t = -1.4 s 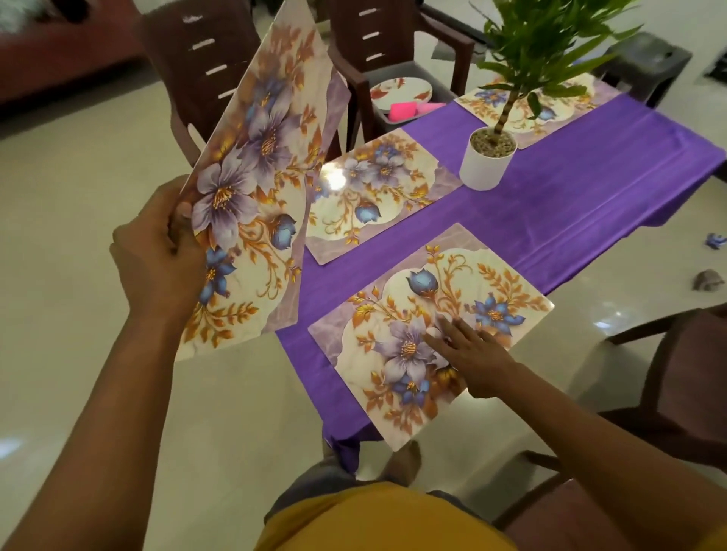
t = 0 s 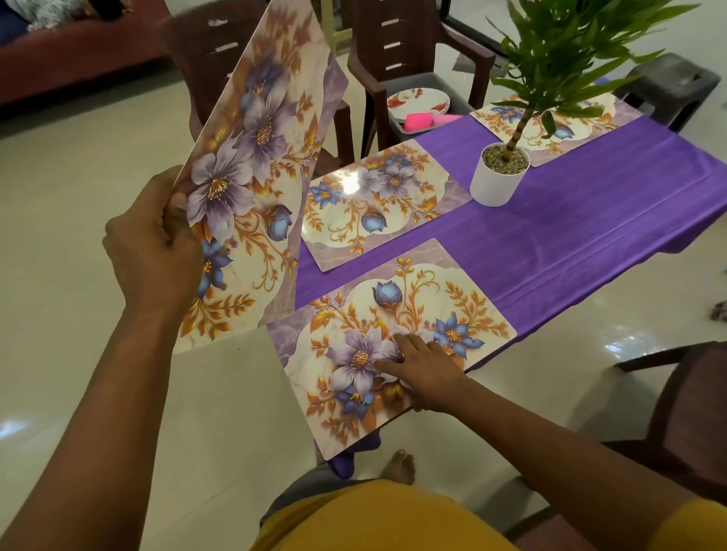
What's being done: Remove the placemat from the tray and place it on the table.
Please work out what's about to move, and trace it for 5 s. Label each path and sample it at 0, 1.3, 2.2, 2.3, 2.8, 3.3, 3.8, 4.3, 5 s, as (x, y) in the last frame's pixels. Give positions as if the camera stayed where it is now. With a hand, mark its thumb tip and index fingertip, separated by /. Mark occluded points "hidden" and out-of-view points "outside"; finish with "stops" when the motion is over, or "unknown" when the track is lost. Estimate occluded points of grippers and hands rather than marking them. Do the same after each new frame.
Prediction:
floral placemat: (389, 344) (389, 340) (388, 341) (388, 342) (383, 341) (623, 185) stops
floral placemat: (256, 187) (247, 184) (251, 186) (257, 183) (297, 165) (397, 184) (491, 164) (621, 200) (640, 230)
left hand: (176, 192)/(183, 173) (164, 182)/(173, 165) (165, 198)/(178, 176) (176, 191)/(187, 172) (223, 164)/(230, 151) (319, 189)/(328, 181) (449, 230)/(440, 224) (505, 178)/(472, 164) (547, 252)/(545, 242)
right hand: (409, 408)/(377, 356) (414, 402)/(375, 351) (426, 403)/(385, 344) (436, 392)/(396, 339) (434, 375)/(407, 333) (463, 239)/(465, 229) (598, 187)/(595, 164) (707, 133)/(694, 119) (692, 217)/(669, 186)

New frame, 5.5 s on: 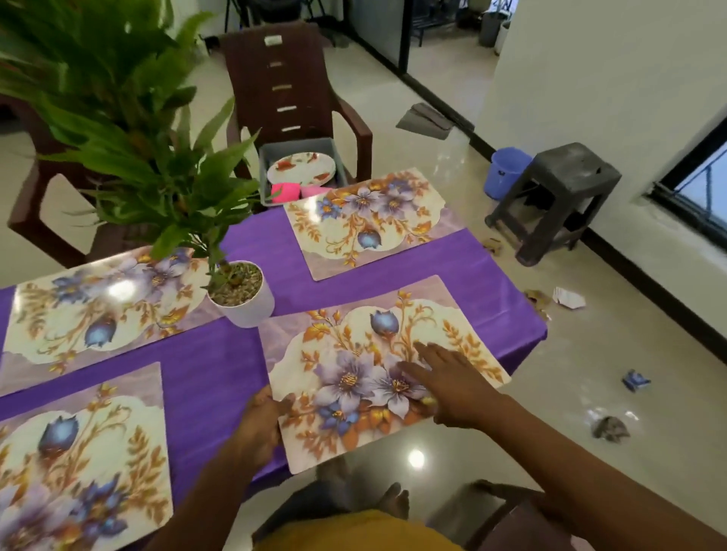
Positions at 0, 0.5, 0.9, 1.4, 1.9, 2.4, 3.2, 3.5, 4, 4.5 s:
floral placemat: (375, 369) (389, 350) (391, 338) (386, 343) stops
left hand: (291, 402)/(296, 387) (313, 378)/(288, 373) (399, 412)/(366, 350) (396, 407)/(357, 350) (391, 411)/(353, 354) (388, 424)/(351, 354) (393, 407)/(355, 352) (392, 403)/(354, 355) (392, 406)/(355, 351) (391, 430)/(355, 356)
right hand: (427, 415)/(399, 359) (440, 389)/(413, 347) (438, 389)/(408, 339) (444, 384)/(405, 327) stops

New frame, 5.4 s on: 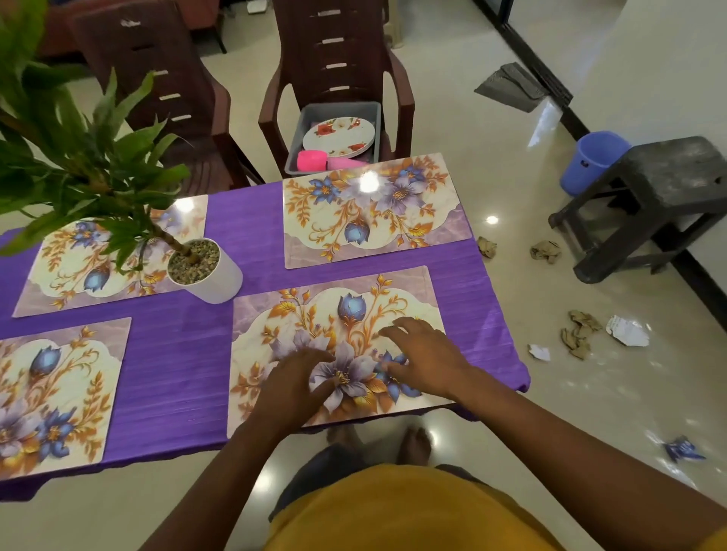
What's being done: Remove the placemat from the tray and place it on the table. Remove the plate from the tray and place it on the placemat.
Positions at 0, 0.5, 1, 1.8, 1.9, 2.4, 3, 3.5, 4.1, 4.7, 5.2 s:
left hand: (339, 379)/(333, 358) (395, 331)/(400, 323) (524, 291)/(527, 286) (643, 215)/(644, 210) (633, 199)/(635, 192) (505, 129)/(505, 127) (427, 87)/(427, 88) (389, 65)/(390, 63) (344, 96)/(345, 91) (342, 139)/(344, 147) (344, 149)/(345, 157)
right hand: (384, 362)/(381, 330) (437, 325)/(434, 312) (581, 276)/(574, 269) (697, 198)/(688, 195) (685, 182)/(676, 180) (546, 100)/(540, 101) (448, 57)/(445, 59) (397, 32)/(394, 35) (347, 51)/(345, 54) (329, 107)/(326, 112) (325, 123)/(322, 126)

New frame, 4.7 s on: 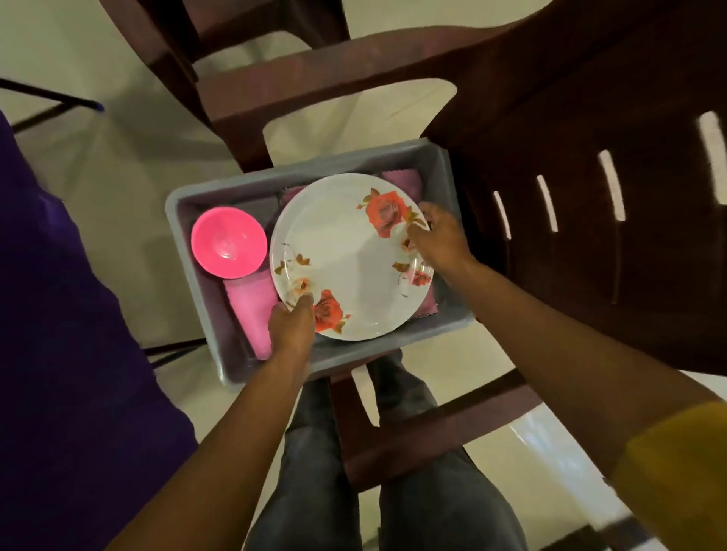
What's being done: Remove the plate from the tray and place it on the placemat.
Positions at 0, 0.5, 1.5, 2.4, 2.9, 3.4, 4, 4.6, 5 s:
white rose-patterned plate: (352, 257) (351, 254) (298, 316) outside outside outside outside outside outside
left hand: (306, 295)/(304, 295) (309, 289)/(302, 292) (77, 455)/(168, 390) outside outside outside outside unknown
right hand: (409, 225)/(406, 216) (397, 212)/(399, 200) (425, 177)/(413, 142) outside outside outside outside outside outside

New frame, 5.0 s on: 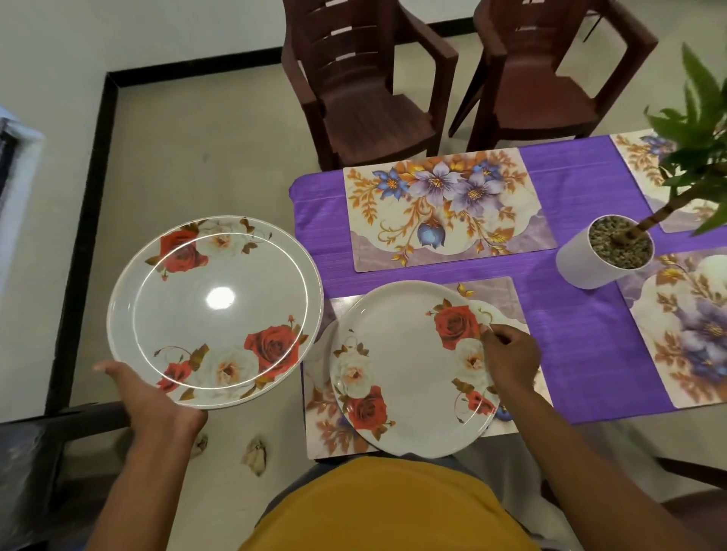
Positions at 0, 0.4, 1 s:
white rose-patterned plate: (215, 310) (218, 314) (242, 323)
left hand: (103, 359)/(159, 337) (107, 368)/(162, 333) (134, 350)/(183, 337)
right hand: (489, 327)/(483, 331) (492, 335)/(489, 338) (494, 339)/(499, 339)

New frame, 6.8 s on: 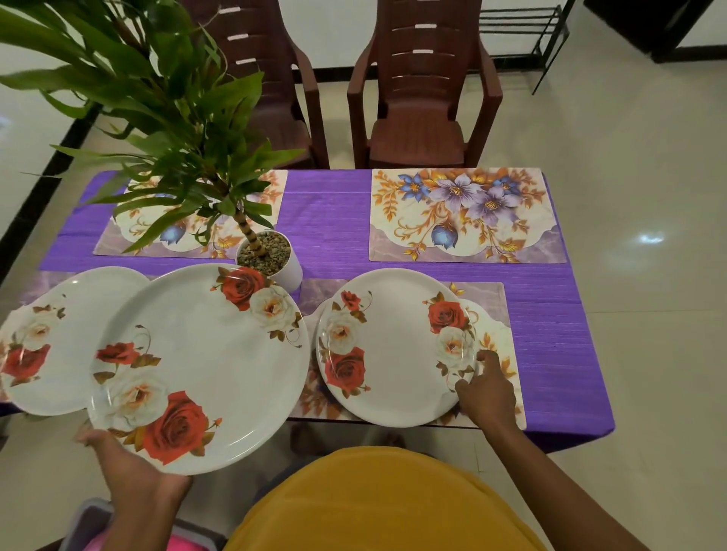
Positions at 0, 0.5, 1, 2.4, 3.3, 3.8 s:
white rose-patterned plate: (396, 347) (390, 351) (393, 352) (352, 359) stops
white rose-patterned plate: hidden (205, 365) (227, 369) (473, 336) (611, 319) (676, 268)
white rose-patterned plate: hidden hidden hidden (375, 286) (498, 316) (582, 298)
right hand: (459, 380)/(477, 357) (455, 384)/(467, 360) (458, 382)/(471, 363) (596, 303)/(552, 328) outside/(695, 310) outside

